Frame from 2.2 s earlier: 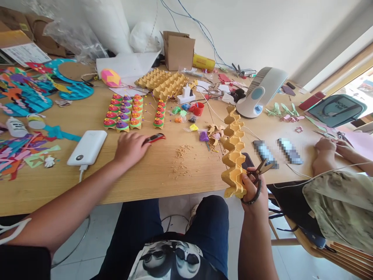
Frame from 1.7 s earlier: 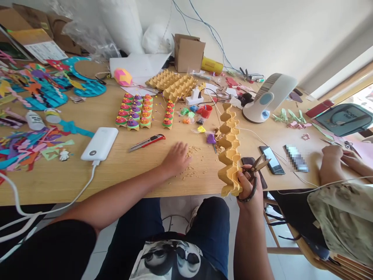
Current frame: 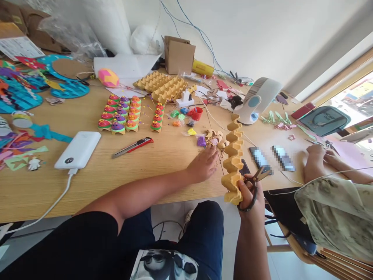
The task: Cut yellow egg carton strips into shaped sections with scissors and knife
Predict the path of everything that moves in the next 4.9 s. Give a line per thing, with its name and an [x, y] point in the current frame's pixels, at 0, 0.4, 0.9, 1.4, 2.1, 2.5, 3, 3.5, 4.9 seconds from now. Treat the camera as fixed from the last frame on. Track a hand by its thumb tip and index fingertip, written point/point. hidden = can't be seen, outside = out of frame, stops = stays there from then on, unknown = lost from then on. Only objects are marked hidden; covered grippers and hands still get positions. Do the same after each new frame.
yellow egg carton strip: [233, 159] [177, 167] [173, 168] stops
black-handled scissors: [252, 187] [190, 178] [186, 164] stops
pile of yellow carton scraps: [215, 141] [215, 142] [215, 142] [210, 136] [205, 136] [205, 138] [196, 135] [193, 128] [193, 128]
left hand: [215, 167]/[217, 151] [166, 144]/[165, 130] [163, 151]/[167, 136] stops
right hand: [239, 179]/[245, 175] [190, 180]/[190, 173] [194, 166]/[199, 164] [207, 145]/[207, 148] [209, 146]/[209, 147] [210, 139]/[211, 140] [209, 134]/[211, 135] [211, 130]/[213, 132] [194, 143]/[198, 137]

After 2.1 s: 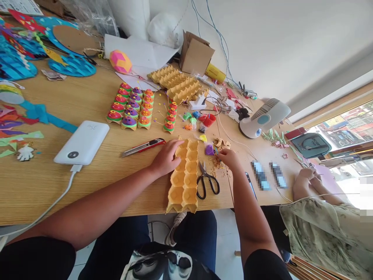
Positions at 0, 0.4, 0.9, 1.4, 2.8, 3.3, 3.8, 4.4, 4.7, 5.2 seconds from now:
small purple clay bag: [209, 150] [209, 150] [209, 150] [209, 150] [209, 150] [189, 128] stops
pile of yellow carton scraps: [221, 148] [220, 150] [220, 150] [226, 147] [226, 147] [226, 147] [226, 147] [225, 147] [229, 151] [225, 152]
right hand: [218, 156]/[218, 157] [219, 149]/[219, 149] [222, 146]/[223, 146] [226, 142]/[225, 144] [205, 151]/[208, 145] [210, 127]/[210, 122] [210, 172]/[207, 163] [207, 156]/[205, 149] [206, 147]/[206, 140] [155, 151]/[150, 147]

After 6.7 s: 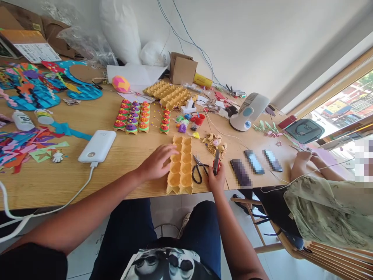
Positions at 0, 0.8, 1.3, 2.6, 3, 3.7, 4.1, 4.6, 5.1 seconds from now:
yellow egg carton strip: [181, 165] [177, 158] [165, 153] [161, 158] [161, 125] [165, 159] [166, 164] [165, 164] [169, 160]
red utility knife: [216, 161] [202, 163] [212, 162] [215, 164] [221, 163] [217, 160] [211, 160] [206, 162] [203, 168]
left hand: [169, 162]/[179, 155] [164, 175]/[168, 173] [143, 155]/[143, 155] [172, 172]/[180, 166] [160, 145]/[158, 132] [154, 156]/[155, 154] [147, 166]/[145, 165] [180, 181]/[184, 179] [180, 182]/[182, 176]
right hand: [210, 167]/[214, 161] [201, 171]/[203, 163] [210, 168]/[213, 162] [211, 167]/[214, 162] [216, 168]/[220, 161] [212, 169]/[218, 158] [208, 169]/[212, 158] [206, 170]/[206, 162] [205, 174]/[204, 167]

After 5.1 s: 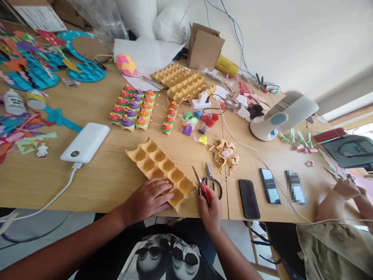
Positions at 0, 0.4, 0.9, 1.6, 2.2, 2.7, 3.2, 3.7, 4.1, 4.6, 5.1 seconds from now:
red utility knife: [202, 187] [201, 184] [201, 181] [204, 195] [193, 225] [191, 223] [187, 214] [185, 214] [185, 213] [184, 210] [183, 207]
left hand: [169, 202]/[173, 195] [169, 201]/[172, 196] [170, 204]/[172, 195] [172, 214]/[176, 209] [170, 212]/[180, 211] [170, 212]/[178, 212] [170, 212]/[176, 214] [170, 213]/[173, 214] [169, 211]/[173, 214] [169, 212]/[173, 214] [170, 215]/[174, 215]
right hand: [202, 196]/[203, 186] [200, 194]/[202, 184] [199, 191]/[201, 181] [201, 208]/[204, 198] [197, 238]/[194, 218] [195, 240]/[194, 222] [195, 244]/[191, 220] [196, 247]/[188, 220] [193, 244]/[189, 217] [194, 244]/[188, 216] [191, 239]/[187, 213]

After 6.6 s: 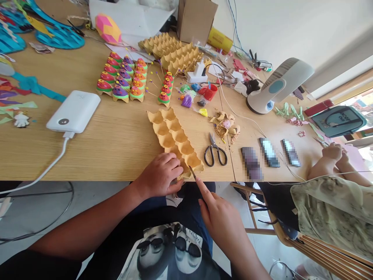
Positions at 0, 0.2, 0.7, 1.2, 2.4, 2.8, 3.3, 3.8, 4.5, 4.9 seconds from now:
right hand: [204, 201]/[197, 177] [204, 202]/[197, 177] [204, 202]/[197, 177] [204, 203]/[197, 178] [203, 201]/[197, 177] [198, 192]/[195, 171] [198, 194]/[194, 172] [198, 193]/[194, 171] [198, 193]/[195, 172] [199, 203]/[196, 182]

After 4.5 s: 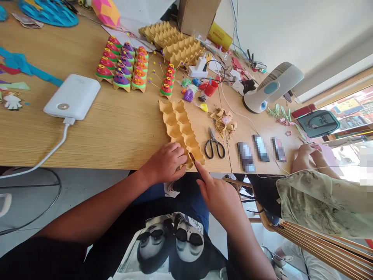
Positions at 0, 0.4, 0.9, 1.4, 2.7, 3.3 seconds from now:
red utility knife: [193, 159] [195, 167] [195, 174] [198, 170] [193, 164] [194, 165]
left hand: [185, 165]/[180, 164] [184, 164]/[180, 164] [183, 164]/[181, 164] [184, 164]/[182, 163] [184, 164]/[181, 164] [186, 165]/[183, 150]
right hand: [200, 182]/[197, 163] [200, 191]/[198, 172] [198, 195]/[196, 178] [202, 192]/[199, 174] [200, 189]/[197, 168] [201, 191]/[198, 170]

